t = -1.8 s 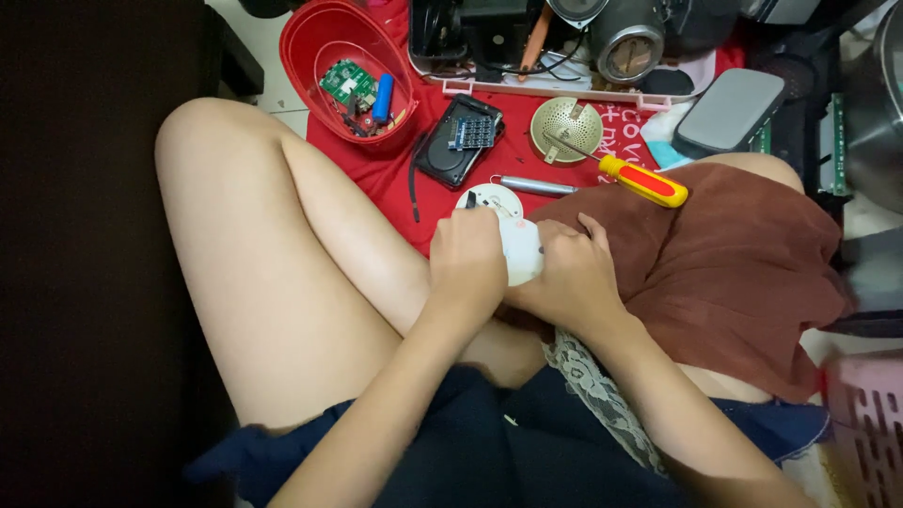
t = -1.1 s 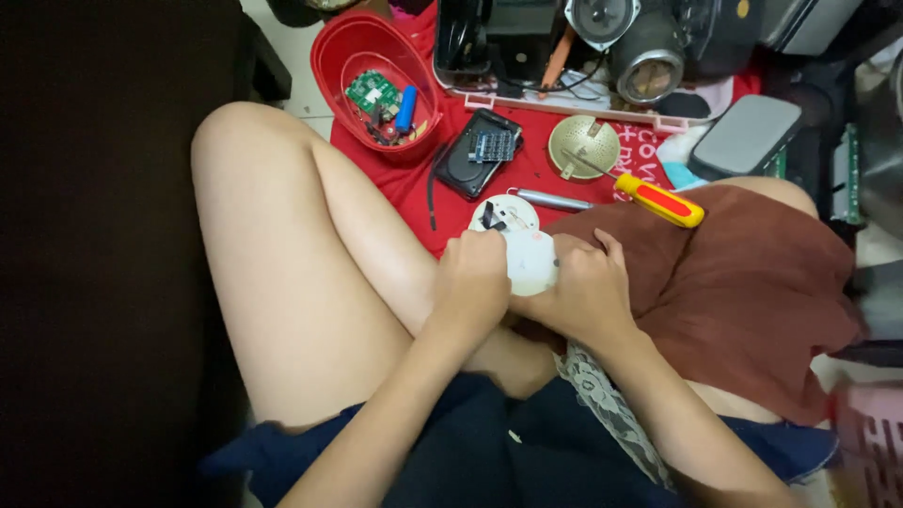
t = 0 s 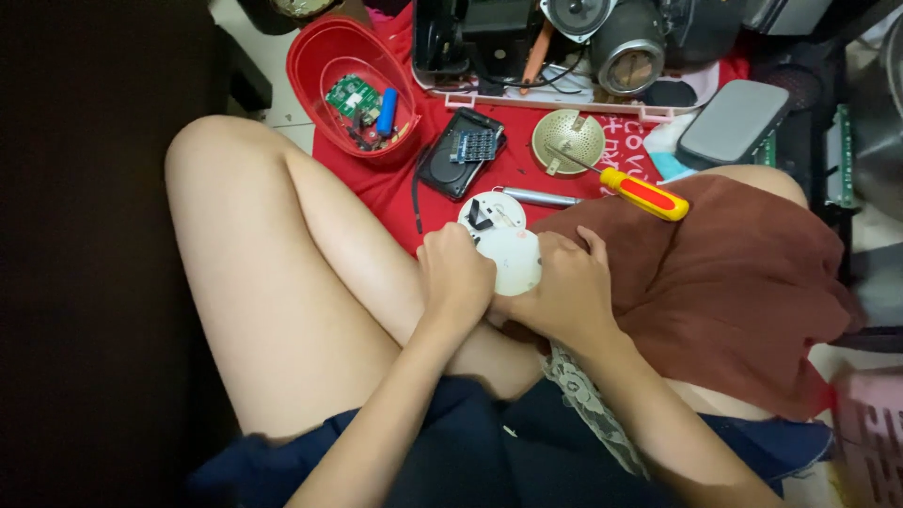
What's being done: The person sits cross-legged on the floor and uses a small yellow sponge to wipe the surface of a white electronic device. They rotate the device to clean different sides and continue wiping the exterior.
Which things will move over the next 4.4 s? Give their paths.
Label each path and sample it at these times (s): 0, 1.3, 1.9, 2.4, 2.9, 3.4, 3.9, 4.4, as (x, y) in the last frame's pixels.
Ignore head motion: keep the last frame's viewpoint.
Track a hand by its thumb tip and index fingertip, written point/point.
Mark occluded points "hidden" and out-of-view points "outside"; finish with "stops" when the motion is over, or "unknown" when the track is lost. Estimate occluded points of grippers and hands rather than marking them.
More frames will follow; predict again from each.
small yellow sponge: hidden (543, 249) (541, 255) (542, 254) (543, 255) (541, 252) (531, 236) (523, 243)
left hand: (466, 257)/(466, 257) (527, 311)/(478, 253) (526, 309)/(477, 262) (533, 307)/(480, 265) (529, 308)/(474, 262) (529, 304)/(472, 258) (519, 305)/(474, 259) (522, 298)/(476, 257)
right hand: (482, 297)/(533, 250) (545, 250)/(540, 242) (552, 251)/(540, 257) (548, 244)/(538, 255) (550, 248)/(541, 257) (544, 248)/(540, 248) (544, 236)/(535, 228) (507, 257)/(519, 269)

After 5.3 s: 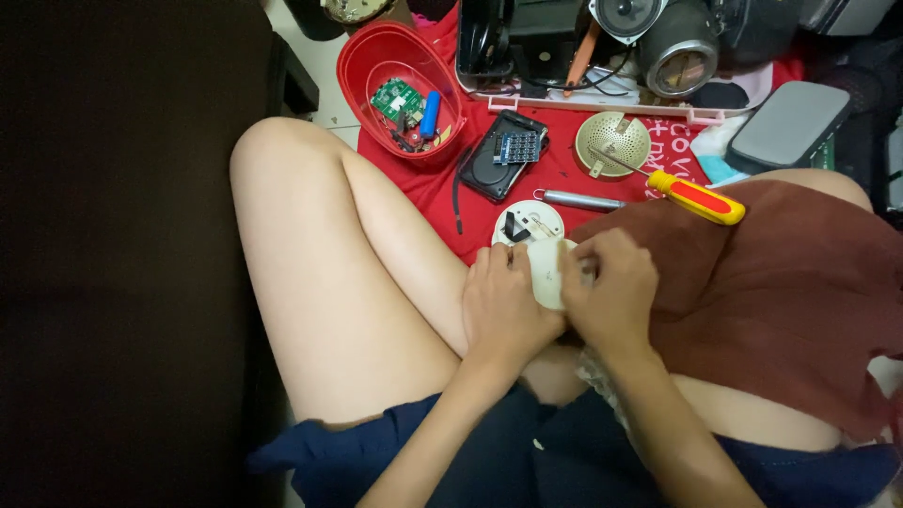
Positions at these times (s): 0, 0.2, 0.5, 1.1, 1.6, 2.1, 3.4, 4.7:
round white electronic device: (550, 272) (550, 272) (552, 274) (556, 270) (553, 272) (550, 273) (545, 258) (568, 265)
small yellow sponge: (567, 255) (560, 262) (568, 261) (565, 274) (553, 275) (552, 233) (532, 239) (677, 237)
left hand: (561, 290)/(523, 256) (560, 288)/(526, 257) (563, 291)/(526, 255) (563, 288)/(526, 256) (555, 279)/(526, 261) (574, 296)/(527, 263) (553, 276)/(492, 211) (629, 334)/(664, 303)
right hand: (564, 258)/(576, 262) (560, 267)/(571, 268) (568, 265)/(580, 270) (566, 279)/(579, 282) (550, 277)/(564, 281) (556, 237)/(565, 241) (530, 245)/(540, 247) (694, 241)/(693, 235)

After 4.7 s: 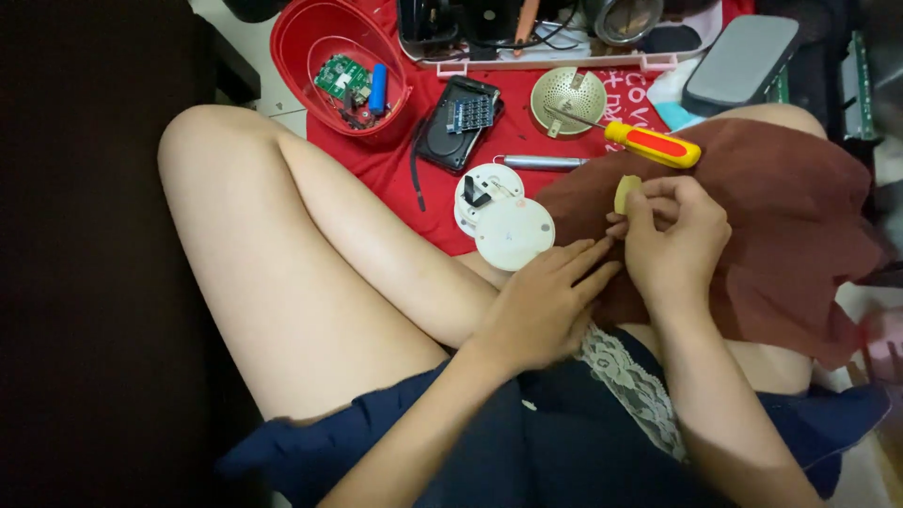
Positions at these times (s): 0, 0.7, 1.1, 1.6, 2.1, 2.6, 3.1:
small yellow sponge: (626, 195) (609, 209) (549, 173) (475, 202) (512, 171) stops
brown cloth: (741, 233) (741, 233) (741, 233) (741, 233) (741, 233) (738, 240) (720, 242)
left hand: (584, 298)/(615, 263) (562, 314)/(574, 290) (524, 285)/(496, 289) (529, 290)/(500, 282) (555, 271)/(516, 282) (476, 232)/(493, 252) (477, 241)/(489, 263)
right hand: (642, 196)/(642, 191) (615, 196)/(620, 199) (547, 163)/(551, 172) (475, 201)/(482, 205) (517, 159)/(514, 159) (505, 168)/(507, 169) (505, 164)/(504, 169)

